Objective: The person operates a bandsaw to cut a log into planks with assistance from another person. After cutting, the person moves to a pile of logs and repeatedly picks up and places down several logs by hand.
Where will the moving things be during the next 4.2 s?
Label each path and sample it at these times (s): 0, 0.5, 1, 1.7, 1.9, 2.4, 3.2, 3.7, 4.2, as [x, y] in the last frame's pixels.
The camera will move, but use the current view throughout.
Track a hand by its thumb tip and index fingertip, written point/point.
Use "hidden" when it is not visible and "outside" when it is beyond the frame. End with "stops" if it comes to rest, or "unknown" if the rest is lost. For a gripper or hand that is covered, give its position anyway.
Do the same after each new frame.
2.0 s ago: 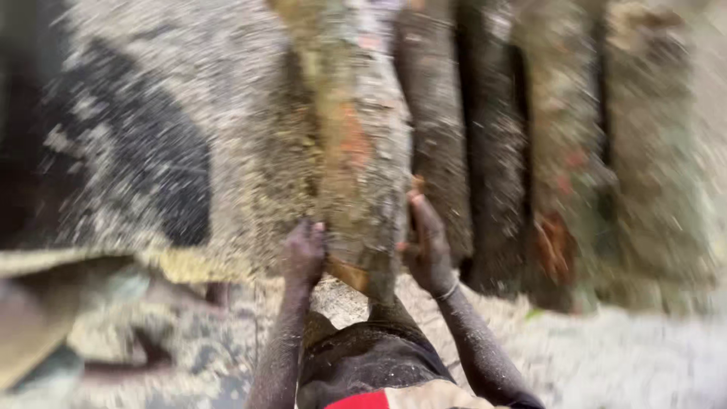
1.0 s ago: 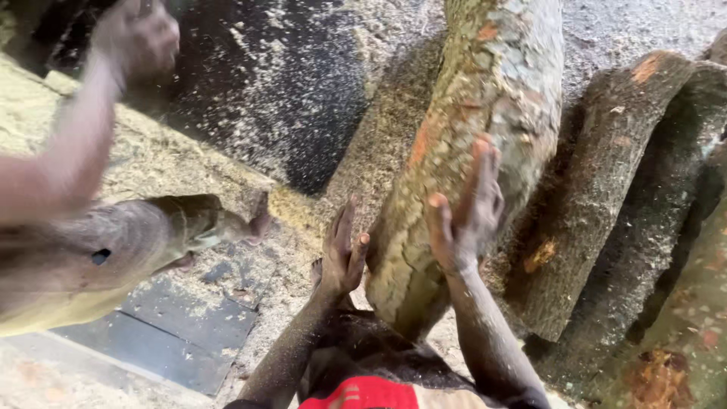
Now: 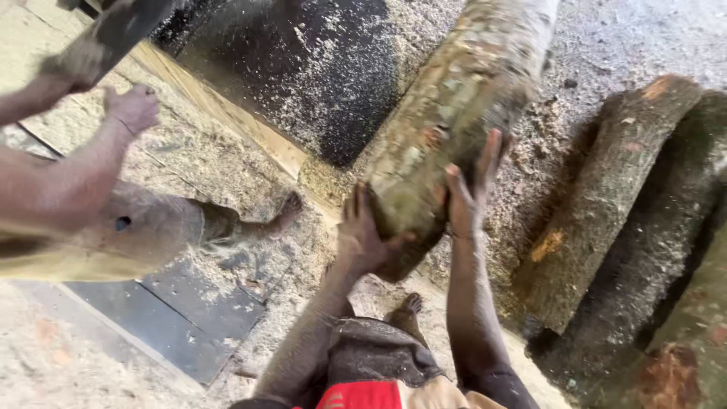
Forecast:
thick log with flaky bark: [460, 108] [362, 55] [316, 46] [337, 78] stops
slim brown log with orange scar: [600, 199] [600, 199] [600, 199] [583, 205] [560, 177] [466, 100] [458, 103] [501, 130] [500, 133]
left hand: [410, 237]/[356, 184] [320, 185]/[301, 172] [272, 158]/[287, 160] [432, 284]/[432, 279] [476, 250]/[462, 227] [460, 201]/[424, 144] [427, 195]/[409, 156] [529, 297]/[534, 245] [464, 243]/[455, 206]
right hand: [452, 168]/[495, 132] [324, 125]/[330, 95] [319, 105]/[311, 79] [580, 234]/[612, 237] [522, 217]/[554, 206] [484, 180]/[499, 165] [573, 325]/[612, 299] outside [594, 404]/outside

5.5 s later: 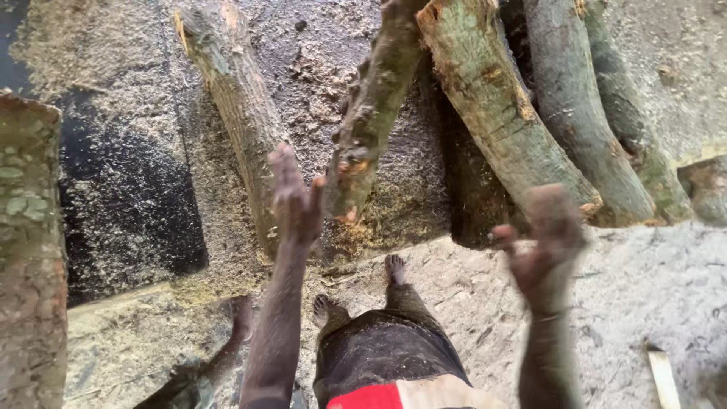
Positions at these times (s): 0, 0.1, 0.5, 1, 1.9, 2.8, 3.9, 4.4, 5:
knobby green log with red spots: [381, 97] [378, 93] [383, 70] [386, 65] [381, 137] [301, 141] stops
short curved pale green log: [500, 114] [500, 114] [505, 101] [500, 97] [500, 97] [500, 97] [506, 98] [384, 108] [262, 126]
left hand: [317, 177]/[282, 151] [341, 165]/[298, 137] [374, 163]/[329, 137] [372, 158]/[332, 144] [399, 278]/[360, 278] [353, 269]/[337, 275] [495, 115]/[482, 104] [409, 138]/[356, 120] [279, 153]/[223, 141]
right hand: [499, 227]/[533, 191] [546, 208]/[592, 173] [552, 197]/[591, 167] [456, 179]/[464, 145] [392, 152]/[399, 128] [311, 134]/[316, 105] [515, 107]/[500, 94] [418, 133]/[405, 122] [390, 165]/[396, 119]

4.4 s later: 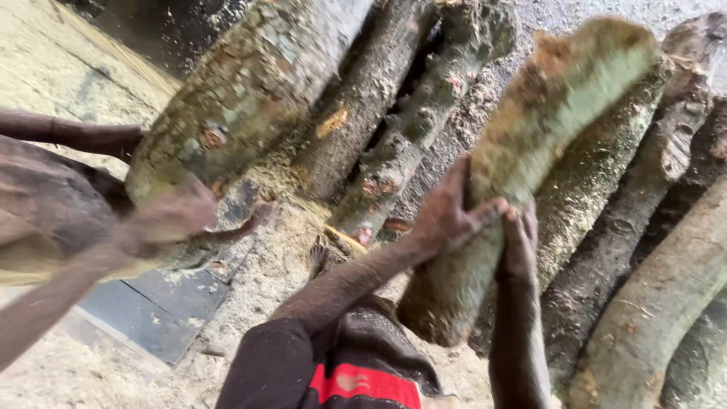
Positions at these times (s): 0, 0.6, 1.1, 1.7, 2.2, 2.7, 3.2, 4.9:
dark mossy log: [591, 182] [591, 182] [547, 222] [468, 168] [463, 165] [468, 153] stops
short curved pale green log: [511, 165] [408, 94] [386, 105] [387, 109] [391, 104] [358, 101] stops
long smooth grey log: [665, 295] [665, 295] [665, 295] [665, 295] [665, 295] [686, 318] [667, 287] [431, 165]
gnarled log with knothole: [625, 222] [625, 222] [625, 222] [625, 222] [625, 222] [625, 222] [625, 222] [632, 273]
left hand: [504, 205]/[478, 153] [396, 121]/[369, 75] [386, 115]/[369, 67] [388, 118]/[371, 72] [384, 113]/[373, 68] [585, 260]/[586, 211] [649, 286]/[604, 256] [523, 328]/[521, 282]
right hand: [511, 210]/[509, 193] [467, 210]/[506, 183] [557, 242]/[594, 239] [467, 195]/[509, 170] [430, 201]/[467, 175] [712, 326]/[725, 310] [656, 308]/[670, 285] [603, 286]/[645, 281]

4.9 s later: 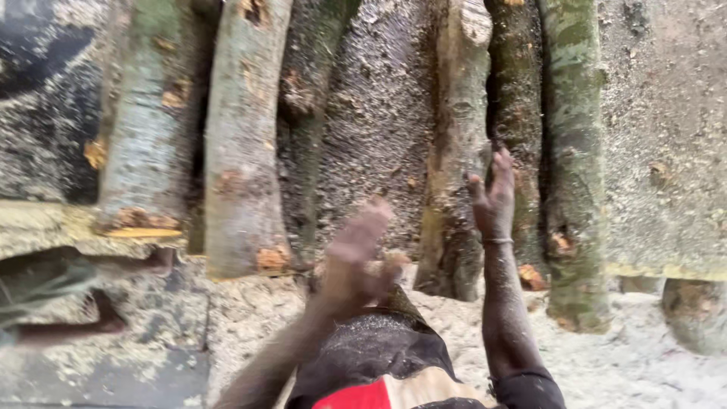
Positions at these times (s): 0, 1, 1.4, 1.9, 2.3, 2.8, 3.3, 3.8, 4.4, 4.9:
gnarled log with knothole: [458, 148] [370, 165] [366, 173] [374, 185] [375, 199] stops
brown mossy log with orange patches: [517, 125] [517, 125] [517, 125] [517, 125] [517, 125] [506, 169] [469, 220] [445, 243] [331, 146] [313, 167]
long bent green log: [574, 148] [574, 148] [574, 148] [574, 148] [574, 148] [570, 189] [580, 149] stops
left hand: [400, 249]/[383, 208] [339, 296]/[341, 281] [365, 291]/[354, 271] [346, 282]/[340, 267] [450, 286]/[438, 273] [483, 261]/[483, 261] [417, 340]/[395, 324] outside/[365, 404] [365, 295]/[310, 260] [456, 315]/[437, 279]
right hand: [470, 170]/[499, 145] [376, 199]/[400, 159] [375, 205]/[399, 168] [396, 240]/[415, 200] [536, 262]/[551, 231] [567, 277]/[588, 250] [519, 242]/[519, 220] [467, 213]/[440, 209] [330, 131]/[344, 80] [626, 250]/[648, 231]

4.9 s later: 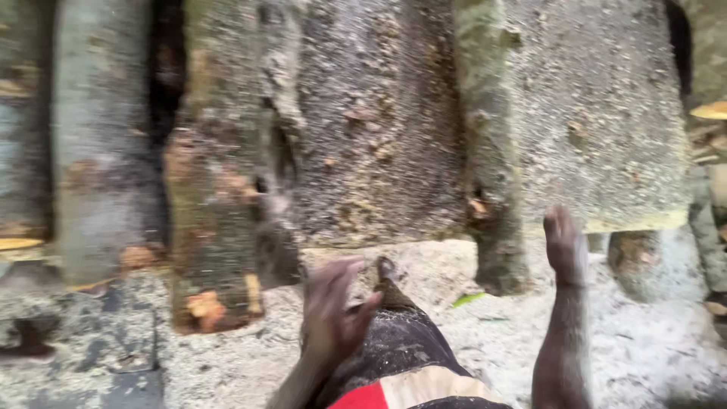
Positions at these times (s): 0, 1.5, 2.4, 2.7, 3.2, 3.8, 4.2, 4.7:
long bent green log: [488, 125] [395, 150] [358, 142] [346, 139] [338, 127] stops
left hand: [373, 295]/[354, 260] [388, 311]/[387, 294] [310, 333]/[302, 332] [296, 322]/[287, 328] unknown
right hand: [542, 210]/[562, 189] [400, 309]/[405, 274] [391, 124]/[404, 94] [359, 119]/[376, 88] [415, 193]/[434, 155] [533, 284]/[532, 264] [606, 262]/[599, 245] [700, 220]/[697, 206]

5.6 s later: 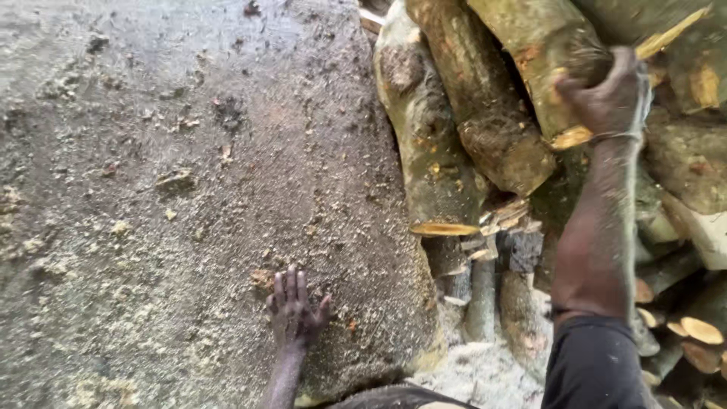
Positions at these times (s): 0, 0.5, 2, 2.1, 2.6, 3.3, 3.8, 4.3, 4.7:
thin mossy log with orange cut end: [540, 51] [35, 138] stops
short curved olive-brown log: [426, 131] [426, 131] [157, 153] [141, 154] [157, 180] [216, 357] outside outside outside
left hand: [327, 298]/[297, 272] [190, 210]/[166, 184] [176, 189]/[126, 158] [214, 207]/[150, 173] [208, 208]/[131, 187] [258, 398]/[185, 365] outside outside outside
right hand: [555, 79]/[583, 65] [383, 353]/[374, 304] [304, 299]/[314, 259] [307, 293]/[325, 254] [322, 291]/[339, 261] [231, 326]/[231, 326] outside outside [168, 211]/[192, 187]

